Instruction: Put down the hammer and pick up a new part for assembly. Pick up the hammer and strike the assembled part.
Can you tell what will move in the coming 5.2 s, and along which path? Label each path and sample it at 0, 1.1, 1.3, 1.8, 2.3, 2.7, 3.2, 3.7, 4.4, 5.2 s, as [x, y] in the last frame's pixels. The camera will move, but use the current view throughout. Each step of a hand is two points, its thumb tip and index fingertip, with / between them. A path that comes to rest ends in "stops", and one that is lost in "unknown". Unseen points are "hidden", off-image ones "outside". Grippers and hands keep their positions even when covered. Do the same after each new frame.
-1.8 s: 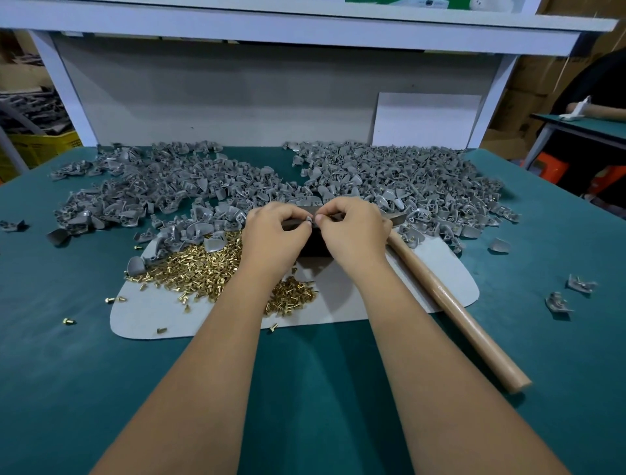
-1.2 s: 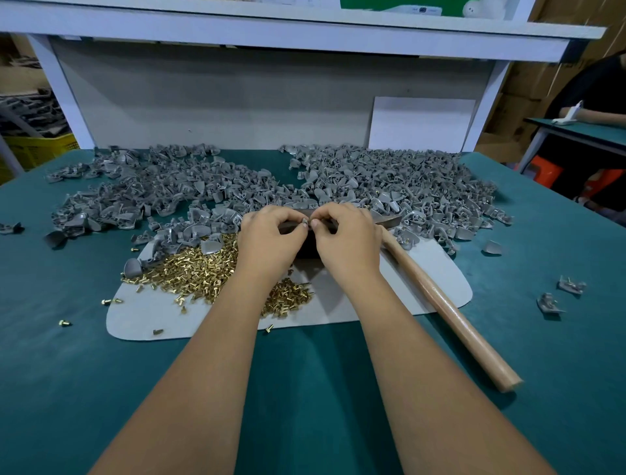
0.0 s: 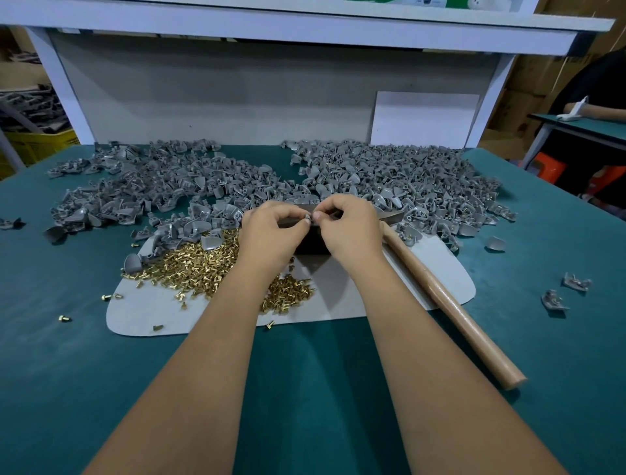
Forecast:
wooden-handled hammer: [435, 288] [435, 288] [435, 288] [435, 288] [435, 288] [435, 288] [435, 288] [428, 277] [435, 245] [422, 248]
right hand: [315, 211]/[315, 219] [328, 209]/[320, 202] [331, 210]/[319, 202] [315, 211]/[310, 211] [317, 212]/[313, 215] [343, 198]/[325, 190] [339, 203]/[327, 192] [398, 246]/[405, 238] [380, 205]/[368, 158] [362, 215]/[338, 172]

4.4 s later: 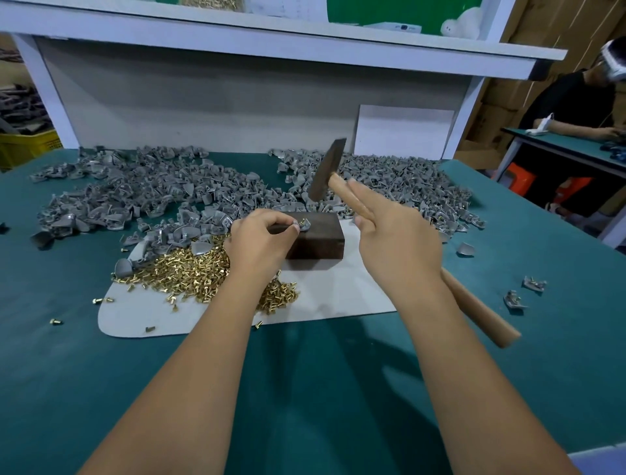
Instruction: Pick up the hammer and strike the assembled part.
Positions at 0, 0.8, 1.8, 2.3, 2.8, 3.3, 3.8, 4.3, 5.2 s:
wooden-handled hammer: [406, 251] [395, 253] [400, 250] [401, 259] [399, 255] [389, 251] [409, 256] [423, 280] [402, 258]
right hand: [360, 213]/[350, 171] [344, 223]/[323, 183] [352, 216]/[327, 167] [350, 227]/[322, 181] [348, 223]/[325, 177] [349, 214]/[335, 167] [377, 219]/[376, 186] [392, 242]/[392, 228] [356, 236]/[327, 190]

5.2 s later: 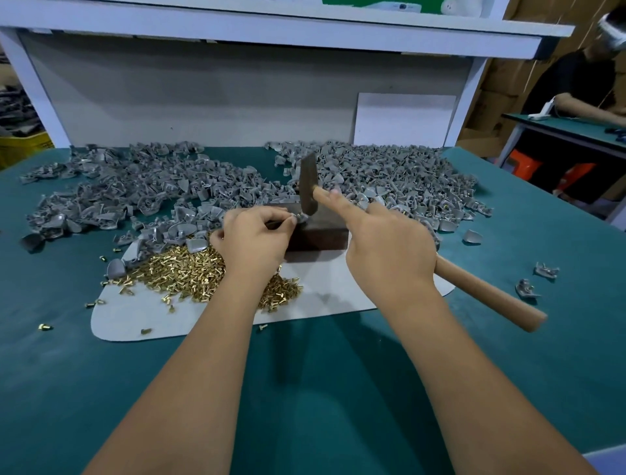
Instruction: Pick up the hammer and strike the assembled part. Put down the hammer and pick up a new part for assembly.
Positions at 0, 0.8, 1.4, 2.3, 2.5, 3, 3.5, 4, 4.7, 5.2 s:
wooden-handled hammer: [411, 249] [406, 255] [398, 250] [423, 280] [419, 284] stops
right hand: [360, 227]/[327, 180] [354, 226]/[329, 172] [353, 219]/[331, 165] [393, 239]/[385, 241] [363, 218]/[367, 217] [301, 208]/[300, 213] [307, 209]/[304, 217] [312, 208]/[304, 214] [305, 209]/[299, 210] [310, 211]/[303, 216]

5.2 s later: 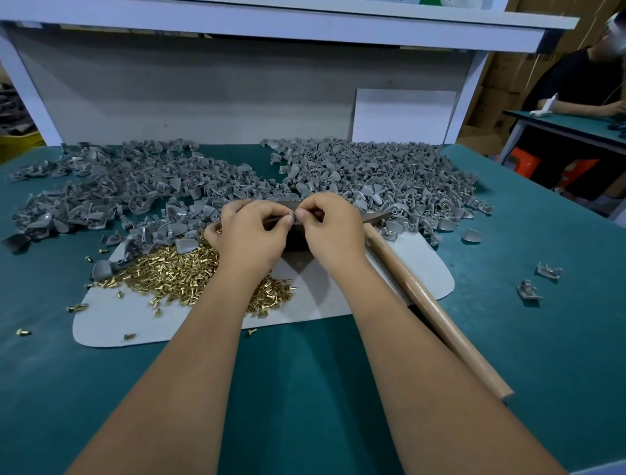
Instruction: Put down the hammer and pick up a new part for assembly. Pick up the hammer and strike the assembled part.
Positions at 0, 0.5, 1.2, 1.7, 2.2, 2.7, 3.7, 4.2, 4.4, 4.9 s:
wooden-handled hammer: [416, 287] [416, 287] [416, 287] [428, 273] [415, 239] [408, 256] [405, 222] [411, 269] stops
small gray plastic part: [294, 215] [296, 203] [304, 217] [304, 219] [303, 218] [302, 217] [303, 217] [304, 207] stops
small brass rivet: hidden [295, 199] [304, 214] [303, 216] [303, 215] [303, 214] [303, 214] [303, 202] [304, 202] hidden
left hand: [288, 210]/[292, 212] [284, 202]/[293, 206] [297, 214]/[299, 214] [295, 213]/[295, 214] [294, 213]/[294, 220] [296, 212]/[292, 220] [292, 211]/[293, 220] [294, 205]/[297, 214] [297, 204]/[299, 212] [308, 208]/[309, 212]
right hand: [303, 210]/[296, 215] [300, 210]/[296, 191] [366, 208]/[377, 209] [400, 246]/[407, 239] [368, 208]/[351, 152] [359, 226]/[317, 168] [380, 187]/[365, 141] [384, 240]/[382, 236] [380, 228]/[384, 225] [314, 211]/[306, 204]

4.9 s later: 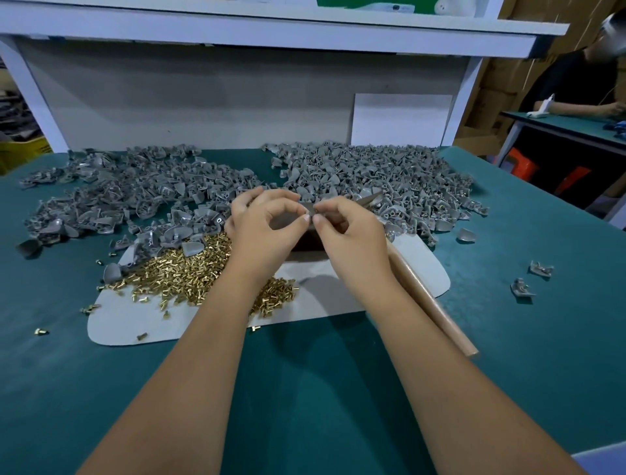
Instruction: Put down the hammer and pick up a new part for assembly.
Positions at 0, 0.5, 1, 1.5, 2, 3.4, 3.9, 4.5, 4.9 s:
small gray plastic part: hidden hidden hidden hidden [233, 226] [292, 217] [294, 217] [302, 221] [303, 220]
small brass rivet: hidden hidden hidden [244, 257] [283, 226] [315, 207] [313, 208] [305, 216] hidden
left hand: [309, 212]/[310, 217] [240, 222]/[259, 189] [207, 233]/[221, 222] [220, 226]/[220, 212] [218, 237]/[229, 214] [281, 214]/[292, 195] [289, 212]/[287, 195] [297, 222]/[300, 216] [297, 221]/[302, 216]
right hand: [315, 215]/[308, 208] [299, 220]/[305, 184] [232, 284]/[237, 281] [245, 254]/[240, 255] [287, 230]/[279, 223] [318, 209]/[312, 205] [316, 210]/[309, 207] [308, 214]/[302, 213] [307, 212]/[302, 215]

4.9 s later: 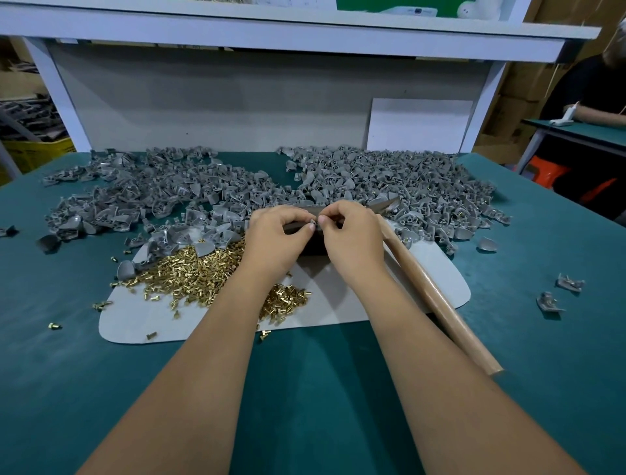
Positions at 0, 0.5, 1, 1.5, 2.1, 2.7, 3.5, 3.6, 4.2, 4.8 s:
right hand: [321, 215]/[316, 218] [322, 214]/[317, 219] [325, 218]/[321, 223] [323, 217]/[317, 221] [322, 216]/[317, 217] [321, 214]/[317, 221] [327, 210]/[319, 211] [337, 207]/[324, 207] [323, 215]/[318, 217] [323, 217]/[320, 224]

